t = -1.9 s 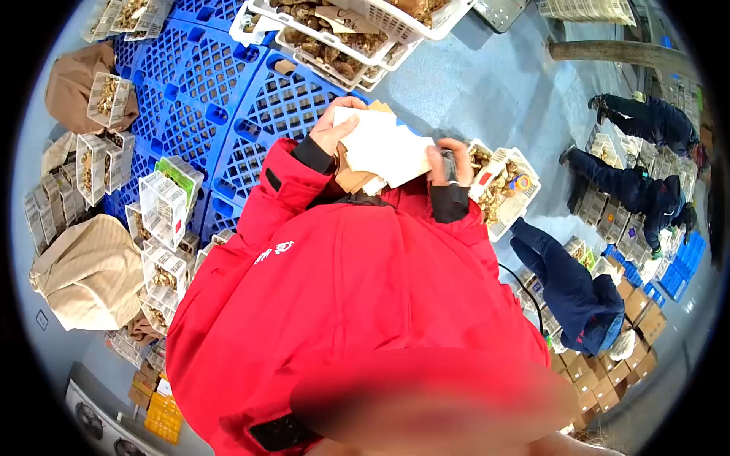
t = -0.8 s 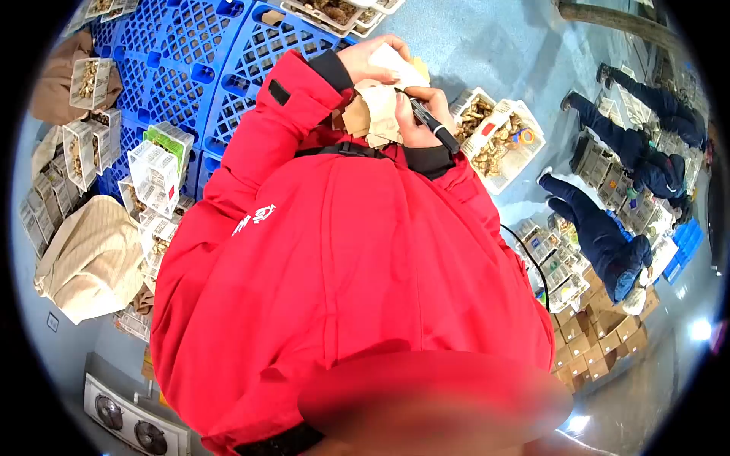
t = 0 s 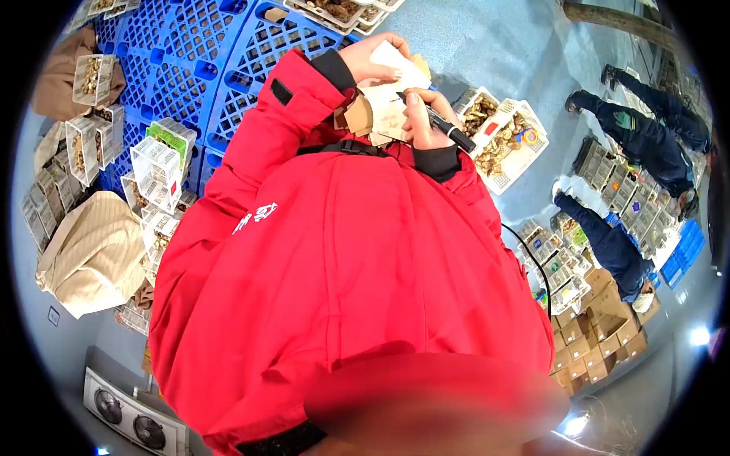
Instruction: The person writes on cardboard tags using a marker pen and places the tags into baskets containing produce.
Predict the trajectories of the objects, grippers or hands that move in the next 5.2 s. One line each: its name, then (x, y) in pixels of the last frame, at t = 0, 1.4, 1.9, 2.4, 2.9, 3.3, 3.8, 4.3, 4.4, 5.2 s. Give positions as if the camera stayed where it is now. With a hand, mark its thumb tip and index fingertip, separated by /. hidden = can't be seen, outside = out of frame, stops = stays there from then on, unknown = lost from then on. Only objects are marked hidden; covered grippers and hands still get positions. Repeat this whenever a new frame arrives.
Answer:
black marker pen: (443, 124) (444, 154) (451, 154) (436, 144) (443, 146) (451, 153) (517, 143) (515, 112) (515, 106) (511, 78)
stack of cardboard tags: (382, 103) (384, 106) (385, 103) (383, 103) (384, 103) (384, 101) (403, 110) (384, 97) (377, 94) (452, 123)
single white cardboard tag: (395, 85) (399, 96) (401, 93) (398, 91) (398, 92) (406, 92) (516, 91) outside outside outside
left hand: (398, 73)/(407, 54) (401, 79)/(408, 57) (404, 78)/(411, 55) (402, 76)/(409, 55) (403, 77)/(408, 56) (400, 72)/(406, 54) (397, 78)/(399, 65) (381, 71)/(382, 61) (376, 67)/(377, 59) (464, 96)/(466, 86)
right hand: (407, 101)/(412, 95) (414, 127)/(423, 128) (423, 127)/(430, 129) (406, 119)/(414, 116) (412, 119)/(420, 120) (431, 126)/(446, 115) (499, 121)/(524, 112) outside outside (514, 68)/(516, 65)

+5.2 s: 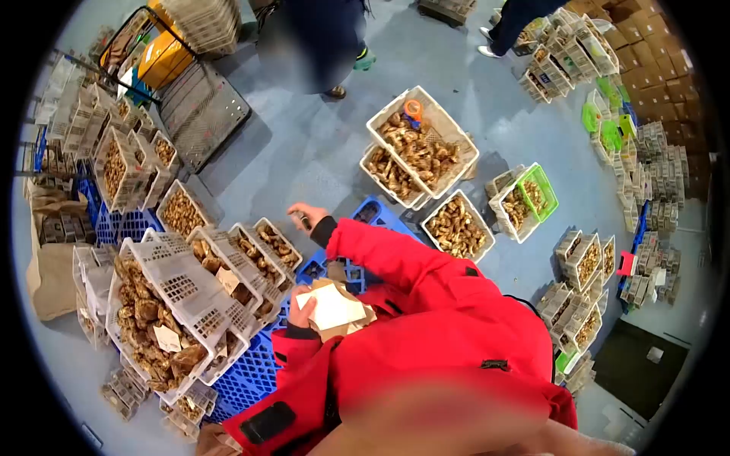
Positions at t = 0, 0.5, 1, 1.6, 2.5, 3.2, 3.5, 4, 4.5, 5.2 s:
black marker pen: (305, 220) (386, 162) (347, 48) outside outside outside outside outside (527, 15) (623, 100)
stack of cardboard tags: (338, 310) (340, 179) (314, 48) outside outside outside outside outside (522, 4) (619, 90)
left hand: (313, 299)/(307, 290) (322, 163)/(317, 152) (308, 39)/(307, 33) outside outside outside outside outside (528, 3)/(530, 8) (623, 91)/(623, 94)
right hand: (293, 218)/(290, 214) (371, 160)/(366, 152) (334, 40)/(336, 41) outside outside outside outside outside (527, 9)/(525, 14) (622, 96)/(620, 98)

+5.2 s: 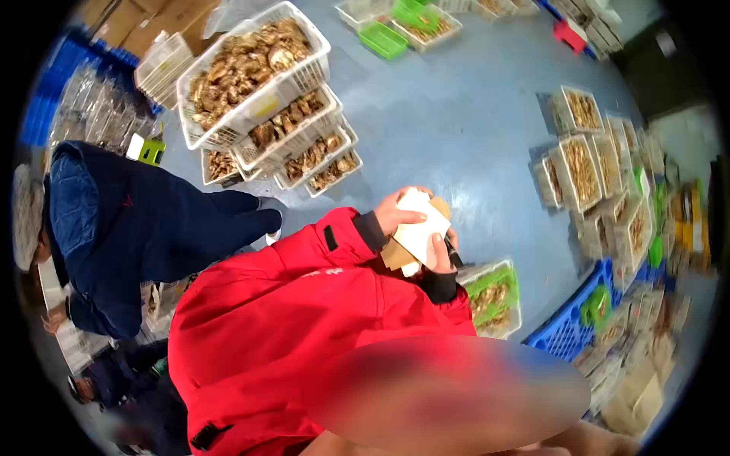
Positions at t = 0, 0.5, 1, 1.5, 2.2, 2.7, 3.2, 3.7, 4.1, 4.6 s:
black marker pen: (452, 253) (550, 86) (569, 43) (590, 27) (645, 35) (656, 57) (672, 81) (682, 97) (687, 106) (687, 111)
stack of cardboard tags: (417, 229) (521, 71) (556, 30) (579, 16) (608, 23) (638, 45) (656, 65) (666, 83) (672, 94) (674, 98)
left hand: (424, 221)/(430, 197) (525, 64)/(522, 55) (556, 25)/(553, 24) (579, 13)/(579, 15) (608, 20)/(609, 24) (638, 42)/(640, 47) (657, 63)/(658, 67) (667, 81)/(667, 84) (673, 92)/(672, 95) (674, 96)/(673, 97)
right hand: (439, 238)/(438, 223) (536, 71)/(528, 66) (564, 33)/(560, 36) (588, 20)/(583, 21) (647, 37)/(646, 35) (657, 56)/(655, 55) (674, 81)/(672, 81) (682, 97)/(681, 96) (687, 106)/(686, 105) (687, 110)/(686, 109)

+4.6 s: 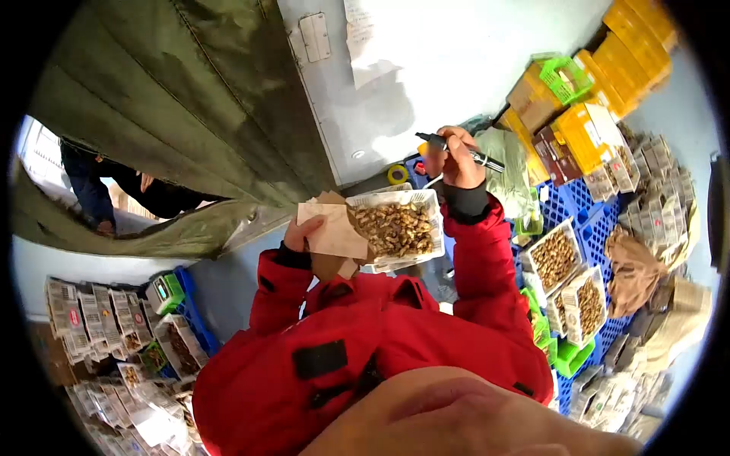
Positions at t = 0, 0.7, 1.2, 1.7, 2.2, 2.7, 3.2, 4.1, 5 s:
black marker pen: (461, 150) (443, 6) outside (381, 10) (377, 9) (382, 3) stops
stack of cardboard tags: (333, 234) (351, 28) (343, 19) (346, 30) stops
left hand: (319, 220)/(329, 204) (353, 18)/outside (350, 9)/outside (351, 22)/(345, 4) (347, 28)/(345, 6) stops
right hand: (456, 140)/(440, 133) outside outside (361, 9)/outside (355, 5)/outside (360, 3)/outside (356, 1)/outside outside outside

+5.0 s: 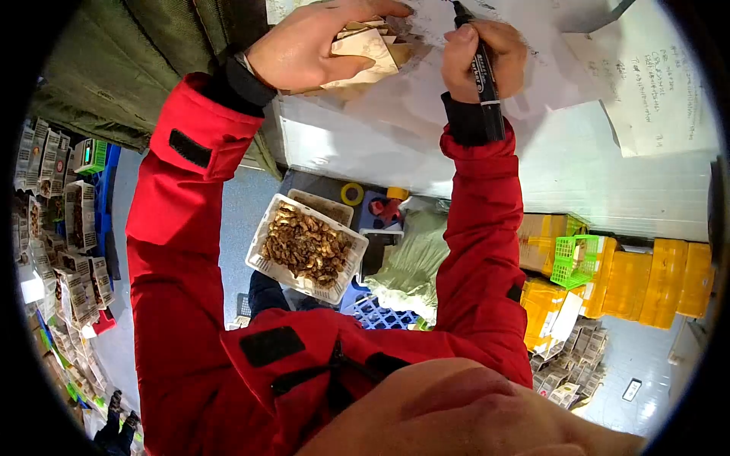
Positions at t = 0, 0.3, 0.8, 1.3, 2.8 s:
black marker pen: (481, 72) (478, 72) (471, 66) (474, 69) (340, 370)
stack of cardboard tags: (364, 55) (363, 55) (364, 54) (364, 54) (336, 331)
left hand: (374, 62)/(412, 11) (374, 60)/(415, 11) (371, 59)/(414, 11) (371, 58)/(411, 10) (344, 331)/(368, 320)
right hand: (459, 27)/(480, 26) (455, 27)/(471, 27) (437, 18)/(463, 17) (445, 19)/(462, 19) (330, 350)/(355, 348)

